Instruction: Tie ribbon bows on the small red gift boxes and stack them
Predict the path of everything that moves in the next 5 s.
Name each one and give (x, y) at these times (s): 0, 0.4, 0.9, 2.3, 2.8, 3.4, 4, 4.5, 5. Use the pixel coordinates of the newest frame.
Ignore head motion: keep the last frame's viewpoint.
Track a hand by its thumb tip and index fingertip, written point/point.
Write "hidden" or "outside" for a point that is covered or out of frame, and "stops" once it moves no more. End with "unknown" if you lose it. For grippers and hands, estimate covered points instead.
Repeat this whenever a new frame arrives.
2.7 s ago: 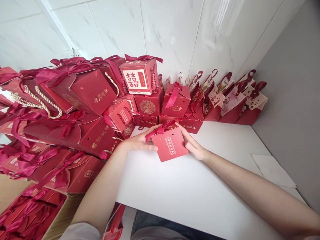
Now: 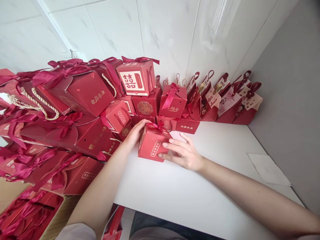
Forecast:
small light-red gift box with printed label and ribbon bow: (154, 142) (154, 143) (158, 149) (155, 147) (158, 147) stops
left hand: (148, 120)/(152, 124) (143, 117)/(150, 124) (160, 144)/(164, 131) (160, 141)/(162, 132) (161, 141)/(162, 133) (160, 137)/(163, 132) (162, 140)/(162, 133) stops
right hand: (169, 154)/(159, 159) (170, 154)/(168, 144) (175, 138)/(171, 130) (167, 164)/(161, 167) (183, 148)/(178, 151) (185, 145)/(188, 148) (178, 148)/(187, 152) (175, 159)/(184, 165) (183, 179)/(181, 173)

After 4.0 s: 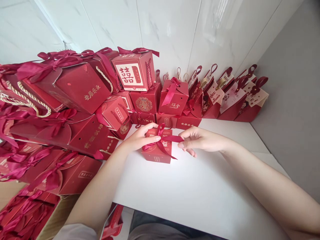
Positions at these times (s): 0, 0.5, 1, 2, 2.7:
left hand: (162, 138)/(162, 130) (161, 138)/(161, 130) (161, 138)/(161, 130) (151, 162)/(157, 118) (153, 165)/(159, 122)
right hand: (179, 147)/(188, 151) (175, 158)/(185, 164) (183, 179)/(181, 173) (175, 148)/(176, 149) (177, 141)/(173, 144)

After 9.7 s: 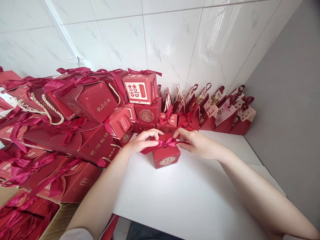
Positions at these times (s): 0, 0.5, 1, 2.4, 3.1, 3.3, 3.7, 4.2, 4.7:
small dark-red gift box with gold emblem and ribbon bow: (166, 151) (165, 152) (166, 152) (161, 158) (161, 158) (161, 158) (163, 159) (164, 159) (166, 155)
left hand: (158, 143)/(156, 144) (155, 136)/(157, 145) (156, 133)/(155, 142) (166, 155)/(155, 147) (163, 156)/(163, 148) (163, 147)/(163, 150) (166, 151)/(164, 150) (166, 152)/(164, 151) (160, 148)/(158, 145)
right hand: (177, 144)/(175, 140) (165, 156)/(162, 152) (170, 143)/(166, 138) (174, 161)/(178, 165) (176, 149)/(167, 149) (177, 157)/(170, 159) (172, 143)/(169, 150) (172, 144)/(164, 142) (177, 140)/(176, 144)

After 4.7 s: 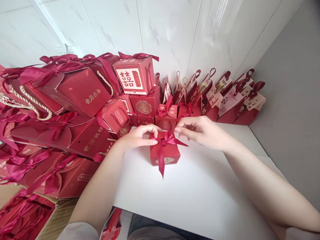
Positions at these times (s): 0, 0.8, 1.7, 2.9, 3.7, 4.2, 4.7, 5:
small dark-red gift box with gold emblem and ribbon bow: (165, 149) (165, 149) (165, 148) (166, 145) (167, 147) (165, 147) (162, 141) (168, 139)
left hand: (158, 142)/(156, 139) (157, 146)/(155, 144) (160, 132)/(163, 128) (154, 130)/(156, 129) (155, 134)/(151, 135) (144, 139)/(137, 142) (136, 121)/(133, 127) (128, 115)/(132, 119)
right hand: (176, 133)/(175, 137) (172, 138)/(159, 125) (174, 138)/(162, 121) (167, 138)/(159, 134) (174, 133)/(176, 129) (191, 141)/(200, 149) (224, 138)/(244, 145) (241, 142)/(247, 141)

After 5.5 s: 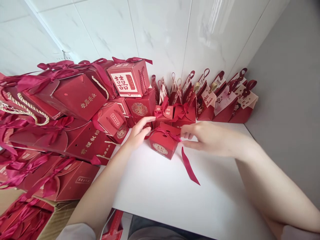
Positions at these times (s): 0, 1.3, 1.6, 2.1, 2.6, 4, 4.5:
small dark-red gift box with gold emblem and ribbon bow: (165, 140) (162, 145) (163, 149) (160, 148) (170, 157) (162, 154) (159, 150)
left hand: (150, 127)/(154, 118) (154, 139)/(144, 146) (150, 146)/(151, 149) (153, 152)/(153, 153) (160, 170)/(156, 172) (159, 145)/(161, 146) (161, 135)/(163, 136)

